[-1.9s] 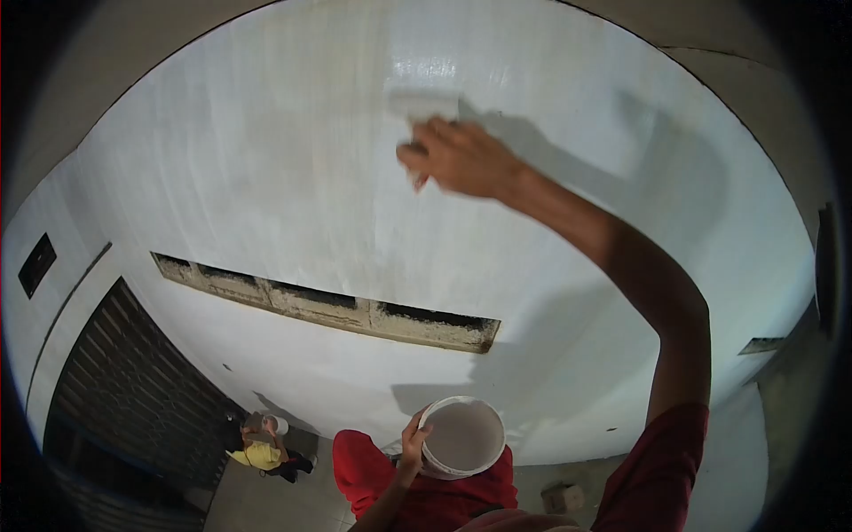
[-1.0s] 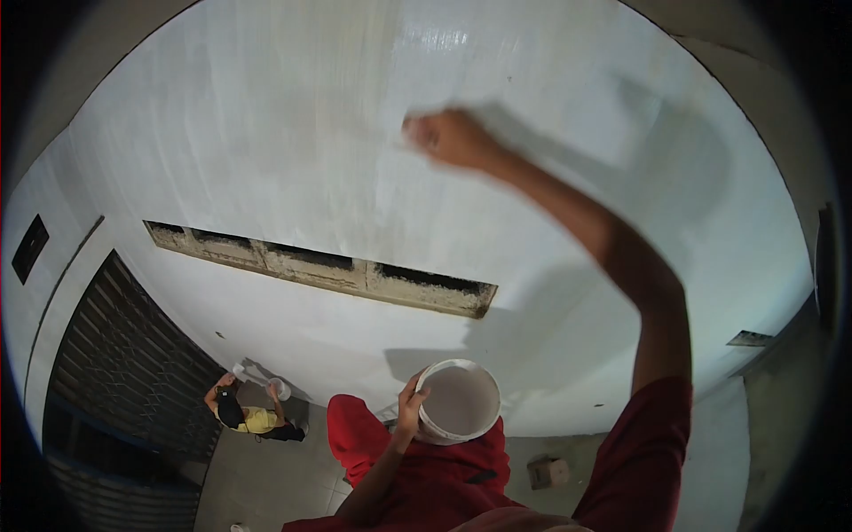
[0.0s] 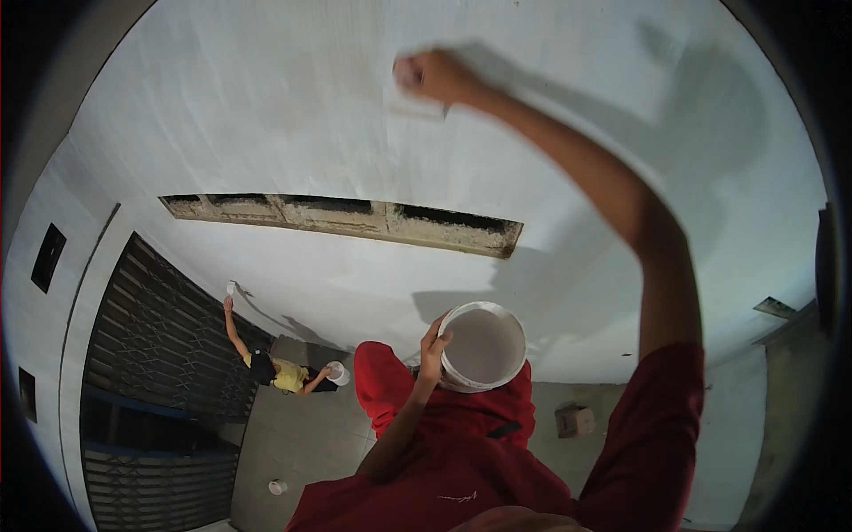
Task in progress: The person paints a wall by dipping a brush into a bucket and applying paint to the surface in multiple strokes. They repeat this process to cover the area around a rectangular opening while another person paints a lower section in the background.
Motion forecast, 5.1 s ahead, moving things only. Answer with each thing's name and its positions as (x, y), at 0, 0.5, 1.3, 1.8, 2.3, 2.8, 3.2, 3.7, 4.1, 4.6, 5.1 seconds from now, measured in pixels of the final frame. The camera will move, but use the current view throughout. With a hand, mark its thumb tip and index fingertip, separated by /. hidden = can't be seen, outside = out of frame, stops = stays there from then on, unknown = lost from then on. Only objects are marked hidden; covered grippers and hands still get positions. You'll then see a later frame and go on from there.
wide paint brush: (414, 96) (392, 54) (436, 47) (441, 34) (400, 120) (387, 125) (413, 165) (494, 313) (468, 346) (504, 336) (526, 323)
right hand: (397, 81)/(403, 78) (390, 28)/(391, 31) (429, 26)/(435, 16) (438, 81)/(433, 70) (393, 154)/(395, 146) (375, 170)/(375, 158) (415, 186)/(405, 178) (521, 312)/(519, 305) (478, 345)/(473, 340) (534, 335)/(532, 331) (556, 335)/(548, 329)

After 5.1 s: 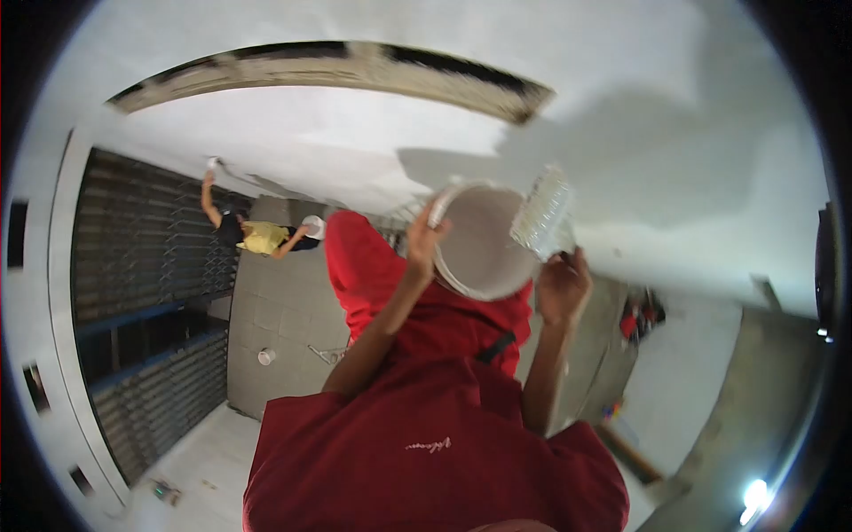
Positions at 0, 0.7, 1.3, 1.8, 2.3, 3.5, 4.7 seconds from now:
wide paint brush: (549, 226) outside outside (380, 62) (486, 254) outside (401, 15)
left hand: (445, 221)/(445, 194) (447, 223)/(450, 194) (446, 223)/(450, 193) (446, 225)/(450, 194) (444, 222)/(449, 193) (437, 242)/(440, 195) (434, 238)/(428, 201)
right hand: (582, 253)/(574, 242) outside outside (387, 97)/(379, 80) (498, 250)/(498, 243) outside (382, 72)/(393, 45)

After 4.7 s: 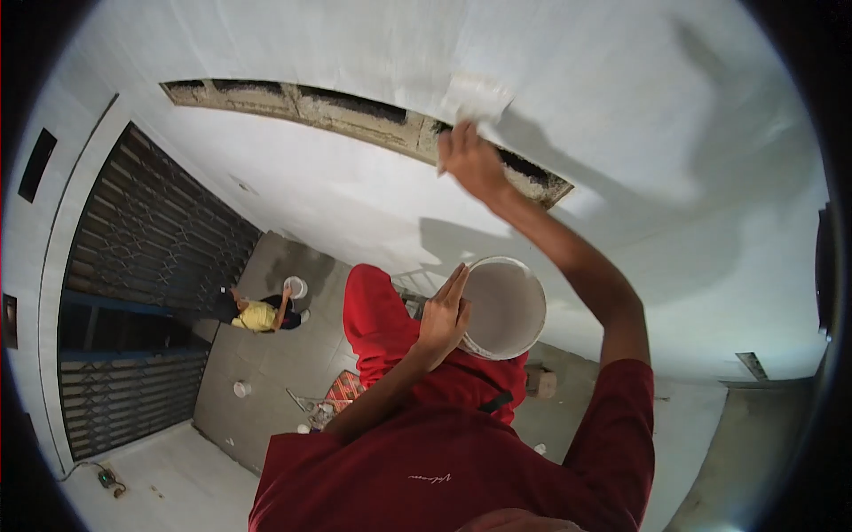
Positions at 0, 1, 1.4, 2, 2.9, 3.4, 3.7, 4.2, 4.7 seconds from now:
wide paint brush: (471, 106) (447, 142) (563, 28) (466, 177) (436, 124) (423, 143) (460, 117) (434, 143) (508, 58)
right hand: (445, 151)/(460, 131) (426, 182)/(431, 175) (572, 44)/(566, 38) (471, 196)/(468, 198) (417, 164)/(428, 155) (417, 173)/(414, 169) (432, 161)/(441, 146) (439, 170)/(437, 166) (475, 111)/(489, 95)

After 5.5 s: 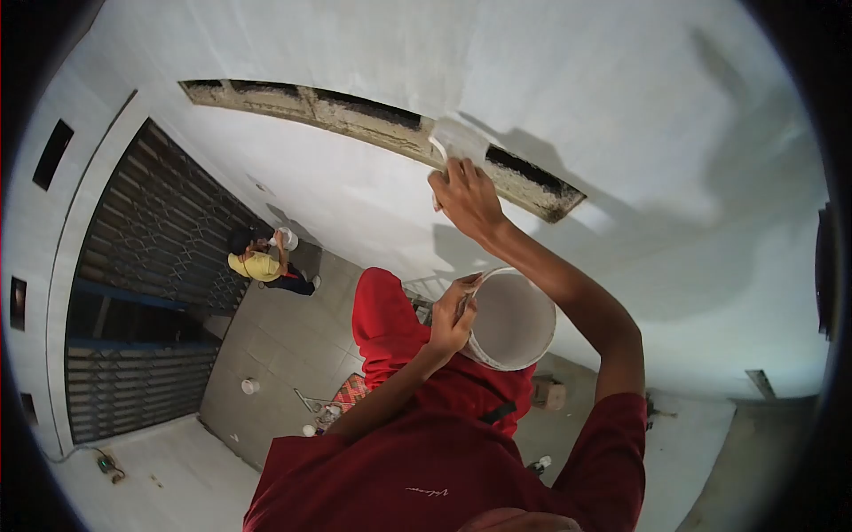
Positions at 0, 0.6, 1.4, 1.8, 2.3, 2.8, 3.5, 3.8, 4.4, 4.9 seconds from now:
wide paint brush: (454, 148) (454, 165) (512, 324) (504, 322) (504, 324) (505, 324) (506, 323) (509, 324) (508, 325) (497, 304)
left hand: (472, 301)/(478, 284) (471, 302)/(479, 283) (473, 302)/(481, 281) (471, 285)/(470, 291) (502, 277)/(497, 258) (502, 273)/(499, 265) (503, 272)/(501, 268) (504, 273)/(500, 265) (494, 270)/(500, 268) (493, 270)/(501, 270)
right hand: (431, 197)/(446, 183) (450, 192)/(449, 184) (518, 339)/(523, 337) (510, 341)/(515, 339) (508, 341)/(513, 340) (508, 340)/(513, 339) (509, 341)/(514, 339) (513, 341)/(518, 340) (512, 334)/(513, 326) (509, 312)/(502, 301)

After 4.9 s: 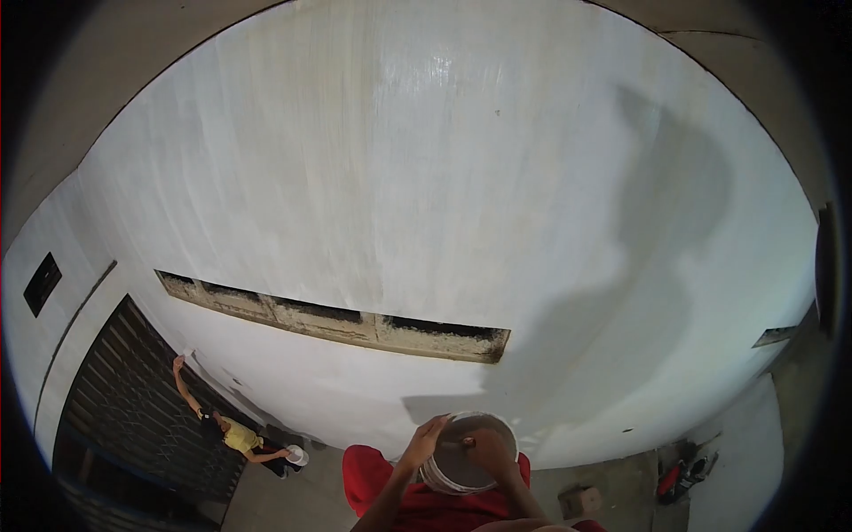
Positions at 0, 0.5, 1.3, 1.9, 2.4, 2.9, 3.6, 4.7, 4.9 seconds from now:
wide paint brush: (457, 444) (451, 445) (483, 443) (522, 433) (521, 302) (347, 2) (317, 15) (348, 69) (327, 165)
right hand: (469, 446)/(461, 440) (461, 445)/(466, 445) (502, 448)/(501, 445) (546, 433)/(536, 429) (572, 330)/(567, 323) (339, 5)/outside (331, 33)/(322, 29) (350, 106)/(338, 97) (337, 189)/(332, 186)

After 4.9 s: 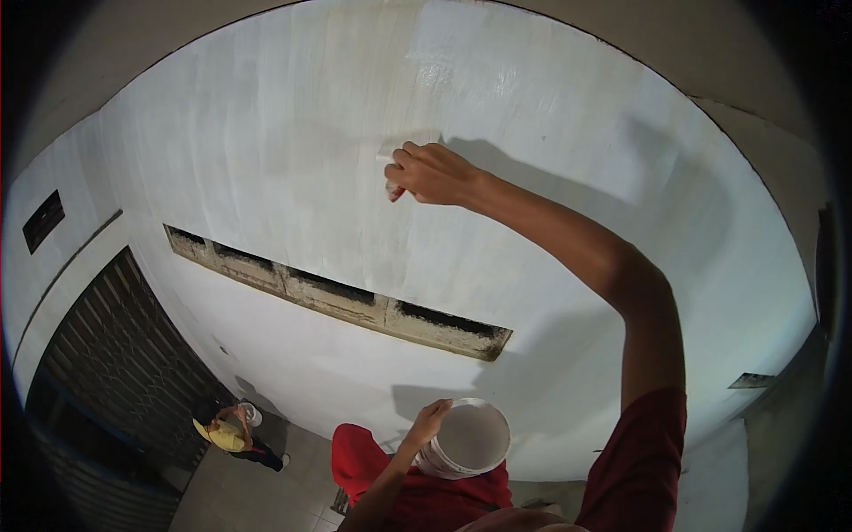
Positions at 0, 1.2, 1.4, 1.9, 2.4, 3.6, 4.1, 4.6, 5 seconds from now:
wide paint brush: (399, 152) (407, 147) (408, 146) (412, 52) (437, 32) hidden (373, 233) (395, 264) (413, 290)
right hand: (405, 175)/(400, 171) (412, 34)/(414, 38) (400, 181)/(386, 191) (414, 51)/(419, 45) (439, 45)/(442, 39) unknown

